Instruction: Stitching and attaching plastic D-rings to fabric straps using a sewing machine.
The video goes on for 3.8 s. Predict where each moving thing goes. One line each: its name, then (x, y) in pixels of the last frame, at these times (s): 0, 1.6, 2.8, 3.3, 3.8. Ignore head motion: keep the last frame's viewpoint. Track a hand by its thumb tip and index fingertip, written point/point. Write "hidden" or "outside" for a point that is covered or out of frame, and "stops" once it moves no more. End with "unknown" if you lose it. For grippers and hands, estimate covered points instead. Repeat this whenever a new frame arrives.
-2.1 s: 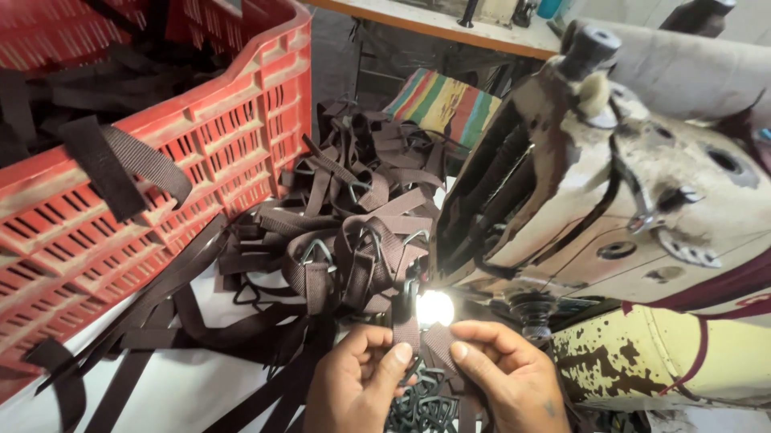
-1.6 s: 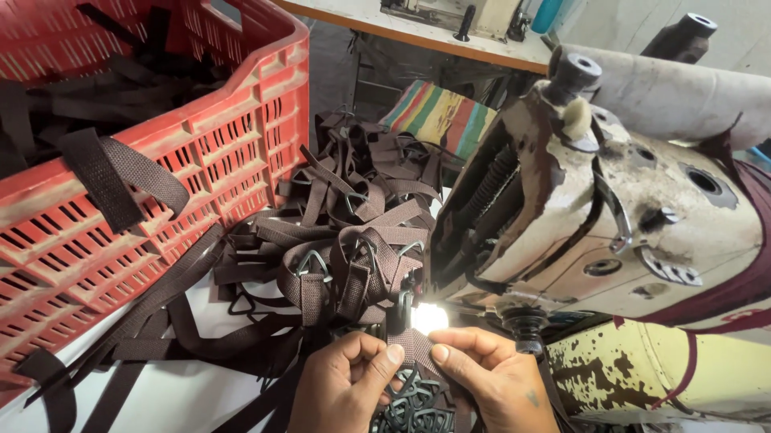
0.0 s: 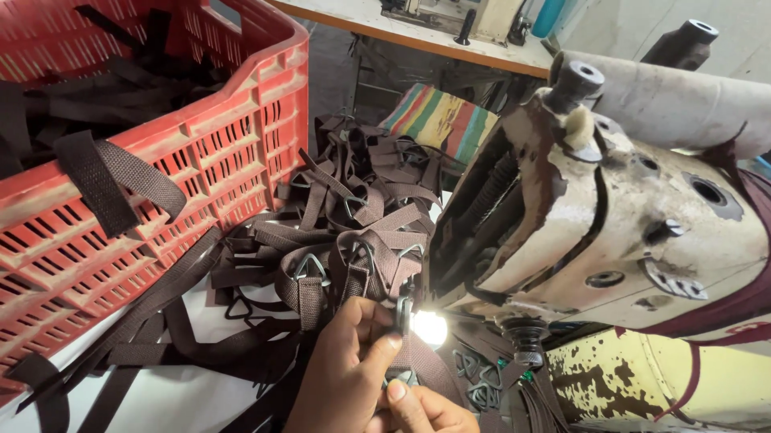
short brown webbing strap: (399, 351) (378, 278) (382, 276) (380, 272) hidden
long brown webbing strap: (430, 368) (411, 331) (393, 324) (389, 318) (371, 298)
triangular plastic D-ring: (399, 379) (413, 346) hidden hidden hidden
left hand: (396, 337)/(393, 326) (399, 331)/(397, 296) (390, 327)/(403, 294) (389, 322)/(395, 285) (403, 393)/(392, 346)
right hand: (396, 382)/(379, 400) (437, 333)/(437, 324) unknown

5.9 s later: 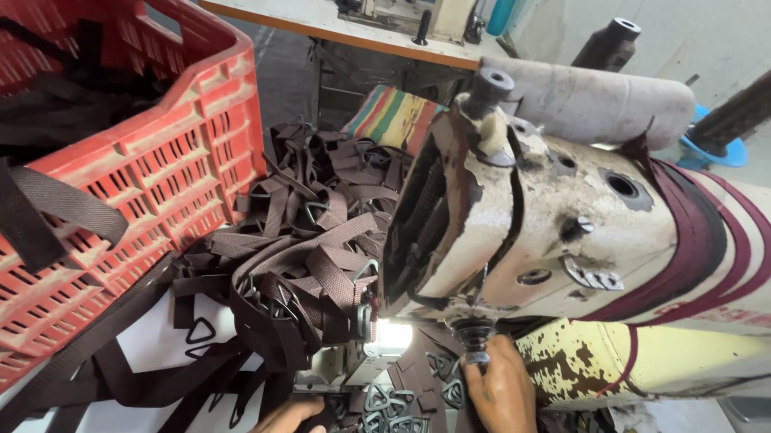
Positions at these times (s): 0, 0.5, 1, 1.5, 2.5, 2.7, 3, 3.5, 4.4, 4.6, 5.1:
short brown webbing strap: hidden (489, 355) (492, 347) (501, 355) outside outside outside (324, 419) (362, 430) (361, 429) (365, 387)
dark plastic buckle: hidden hidden hidden hidden (388, 424) outside outside outside (366, 399) (367, 398) (367, 352)
left hand: (312, 413)/(313, 392) outside/(327, 413) unknown
right hand: (466, 366)/(472, 345) (458, 392)/(465, 367) (496, 362)/(500, 356) (519, 368)/(519, 354) (403, 411)/(393, 408) (400, 419)/(391, 414) (400, 423)/(385, 424) outside outside outside (374, 387)/(373, 394)

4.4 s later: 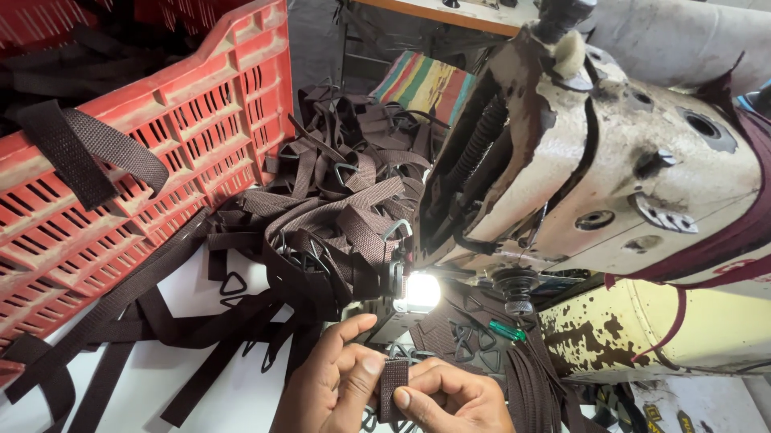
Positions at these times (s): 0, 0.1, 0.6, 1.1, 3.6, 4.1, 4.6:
short brown webbing strap: (393, 387) (392, 387) (395, 348) (389, 320) (392, 312) (394, 316) (397, 318)
dark plastic buckle: (398, 358) (398, 358) (397, 314) hidden hidden hidden hidden
left hand: (374, 361)/(372, 319) (387, 374)/(389, 337) (389, 332)/(388, 305) (381, 286)/(377, 268) (375, 370)/(359, 344) (393, 321)/(394, 331) (395, 318)/(398, 330)
right hand: (402, 398)/(402, 400) (401, 398)/(401, 400) (403, 349)/(401, 356) (398, 315)/(389, 330) unknown

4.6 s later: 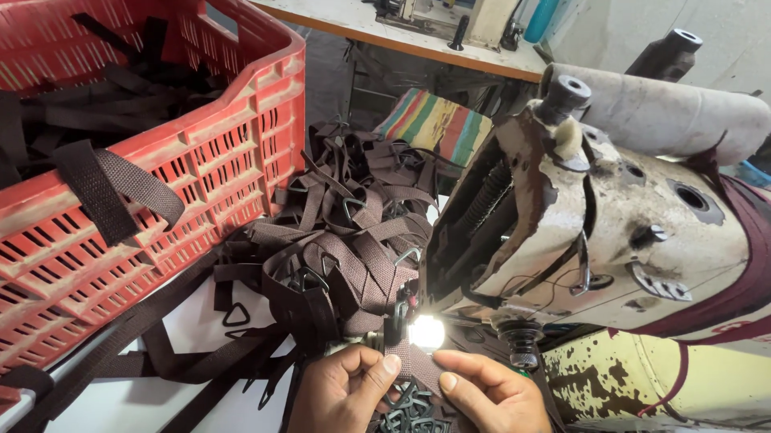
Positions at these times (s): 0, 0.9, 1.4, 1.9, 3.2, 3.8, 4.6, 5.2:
short brown webbing strap: (398, 361) (398, 360) (394, 356) (390, 347) (399, 264) (388, 285) hidden hidden
long brown webbing strap: (428, 368) (417, 366) (425, 375) (430, 364) (433, 351) (401, 336) (318, 301) (320, 281)
triangular plastic D-ring: hidden hidden hidden (395, 369) (406, 349) (407, 353) (392, 296) (397, 271)
left hand: (396, 362)/(398, 374) (399, 355)/(384, 327) (389, 357)/(388, 349) (388, 331)/(390, 317) (382, 308)/(399, 290) (385, 337)/(383, 299) (380, 392)/(377, 350) (367, 415)/(374, 383)
right hand: (448, 381)/(444, 361) (421, 368)/(415, 346) unknown

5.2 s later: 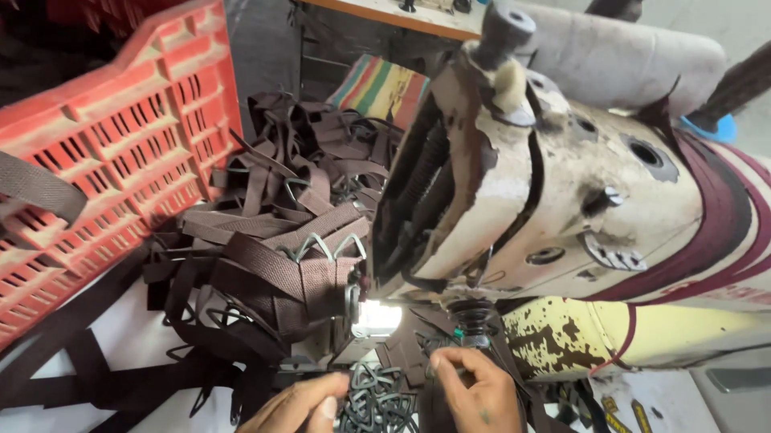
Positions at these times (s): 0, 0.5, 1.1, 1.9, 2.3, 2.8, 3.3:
short brown webbing strap: (436, 391) (440, 411) (367, 405) (375, 416) (360, 430) (331, 407) (347, 417)
dark plastic buckle: hidden hidden (430, 357) (353, 401) (352, 395) (352, 386) (351, 377)
left hand: (323, 395)/(329, 362) (385, 419)/(388, 379) (346, 418)/(357, 380) (343, 423)/(359, 396) (346, 425)/(344, 414) (323, 381)/(325, 352) (332, 391)/(327, 334)
right hand: (444, 355)/(439, 355) (451, 379)/(452, 375) (435, 366)/(443, 364) (382, 402)/(368, 385) (407, 390)/(383, 392) (373, 421)/(373, 414) (365, 414)/(361, 414)

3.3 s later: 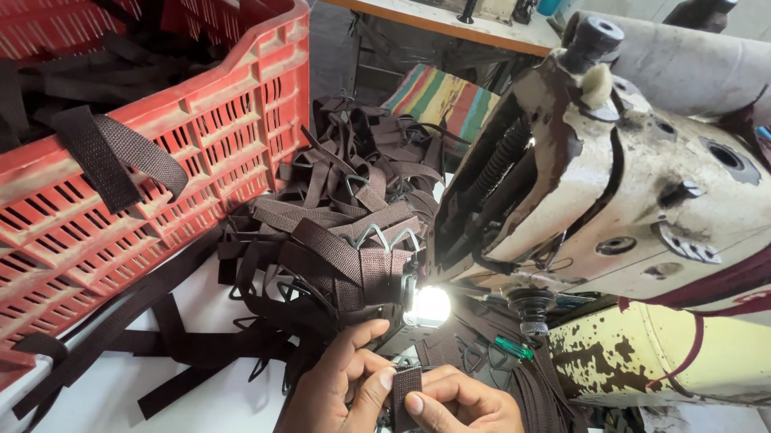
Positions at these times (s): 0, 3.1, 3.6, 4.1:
short brown webbing strap: (407, 397) (412, 316) (408, 329) (407, 331)
long brown webbing strap: hidden (238, 344) (455, 351) (436, 339)
left hand: (389, 374)/(385, 321) (254, 370)/(258, 343) (408, 351)/(388, 320) (400, 332)/(403, 341)

